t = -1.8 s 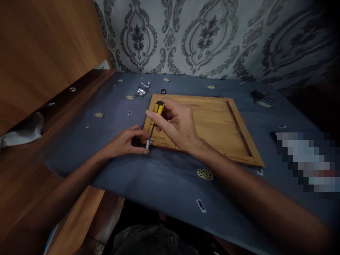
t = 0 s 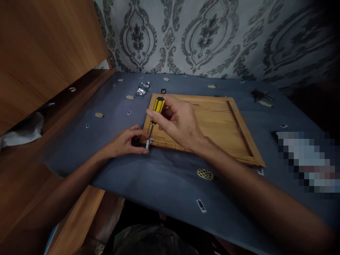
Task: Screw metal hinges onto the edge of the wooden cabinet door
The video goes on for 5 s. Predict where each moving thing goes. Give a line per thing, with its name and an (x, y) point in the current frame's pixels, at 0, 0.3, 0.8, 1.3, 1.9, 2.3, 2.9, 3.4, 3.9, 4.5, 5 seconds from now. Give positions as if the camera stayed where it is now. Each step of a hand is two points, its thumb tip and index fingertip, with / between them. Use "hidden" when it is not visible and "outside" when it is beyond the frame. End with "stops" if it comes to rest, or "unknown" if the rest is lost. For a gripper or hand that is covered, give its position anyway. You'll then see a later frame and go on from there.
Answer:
yellow and black screwdriver: (156, 115) (154, 117) (152, 120) (152, 122) (159, 110) (155, 116) (153, 118) (153, 118) (152, 121) (151, 121) (155, 116)
right hand: (144, 112)/(155, 115) (143, 113)/(156, 118) (140, 119)/(154, 119) (139, 122)/(155, 124) (147, 106)/(161, 113) (144, 112)/(157, 119) (143, 114)/(157, 121) (143, 114)/(157, 121) (139, 119)/(157, 120) (142, 122)/(156, 124) (145, 116)/(157, 121)

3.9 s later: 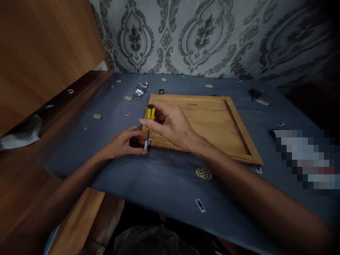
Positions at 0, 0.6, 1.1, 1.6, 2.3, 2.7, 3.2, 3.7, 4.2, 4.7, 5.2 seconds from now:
right hand: (136, 120)/(155, 121) (139, 123)/(153, 124) (142, 116)/(154, 121) (142, 118)/(154, 124) (141, 124)/(153, 125) (137, 124)/(156, 124) (138, 124)/(156, 126) (140, 122)/(155, 127) stops

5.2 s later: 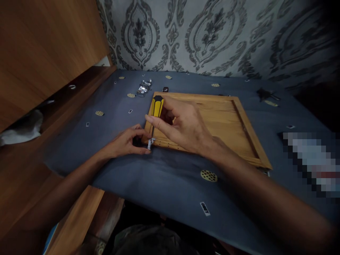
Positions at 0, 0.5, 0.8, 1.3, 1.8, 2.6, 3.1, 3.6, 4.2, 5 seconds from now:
yellow and black screwdriver: (156, 116) (153, 119) (153, 119) (154, 120) (156, 120) (154, 119) (157, 116) (155, 119) (151, 122) (152, 120)
right hand: (145, 118)/(158, 121) (143, 120)/(154, 123) (142, 121)/(157, 125) (144, 124)/(155, 125) (146, 125)/(157, 128) (143, 121)/(154, 126) (146, 118)/(153, 123) (144, 120)/(155, 126) (140, 124)/(152, 128) (140, 119)/(156, 127)

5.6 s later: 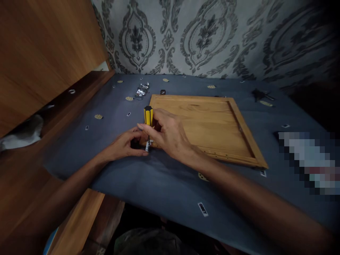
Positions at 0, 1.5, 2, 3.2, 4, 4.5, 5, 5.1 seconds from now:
yellow and black screwdriver: (149, 123) (145, 119) (148, 117) (148, 119) (135, 113) (138, 118) (141, 119) (141, 119)
left hand: (148, 154)/(148, 142) (151, 111)/(142, 114) (155, 109)/(151, 109) (155, 95)/(149, 116) (143, 85)/(133, 106) (133, 81)/(136, 109) (139, 86)/(141, 112) (140, 87)/(141, 112)
right hand: (138, 122)/(152, 128) (159, 151)/(150, 146) stops

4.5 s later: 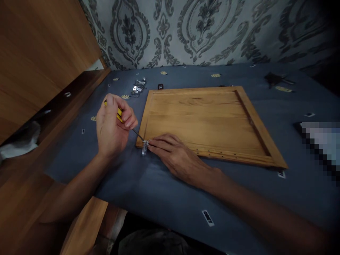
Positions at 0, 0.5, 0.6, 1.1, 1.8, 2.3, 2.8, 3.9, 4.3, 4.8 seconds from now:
yellow and black screwdriver: (124, 120) (128, 122) (128, 122) (132, 125) (135, 124) (133, 124) (134, 119) (132, 122) stops
left hand: (110, 78)/(122, 110) (120, 84)/(128, 113) (121, 84)/(128, 114) (125, 91)/(134, 118) (145, 115)/(124, 109) (136, 111)/(126, 106) (143, 116)/(130, 101) (138, 118)/(126, 100) (141, 122)/(128, 102) (141, 121)/(131, 102)

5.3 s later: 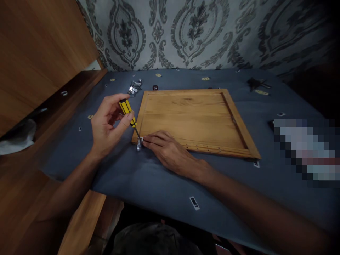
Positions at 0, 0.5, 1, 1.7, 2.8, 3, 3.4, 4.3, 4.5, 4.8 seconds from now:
left hand: (136, 115)/(129, 99) (135, 114)/(131, 99) (136, 115)/(133, 99) (136, 116)/(131, 100) (137, 117)/(134, 100) (135, 117)/(132, 101) (132, 114)/(128, 98) (136, 117)/(135, 103) (135, 116)/(136, 99) (133, 117)/(137, 100)

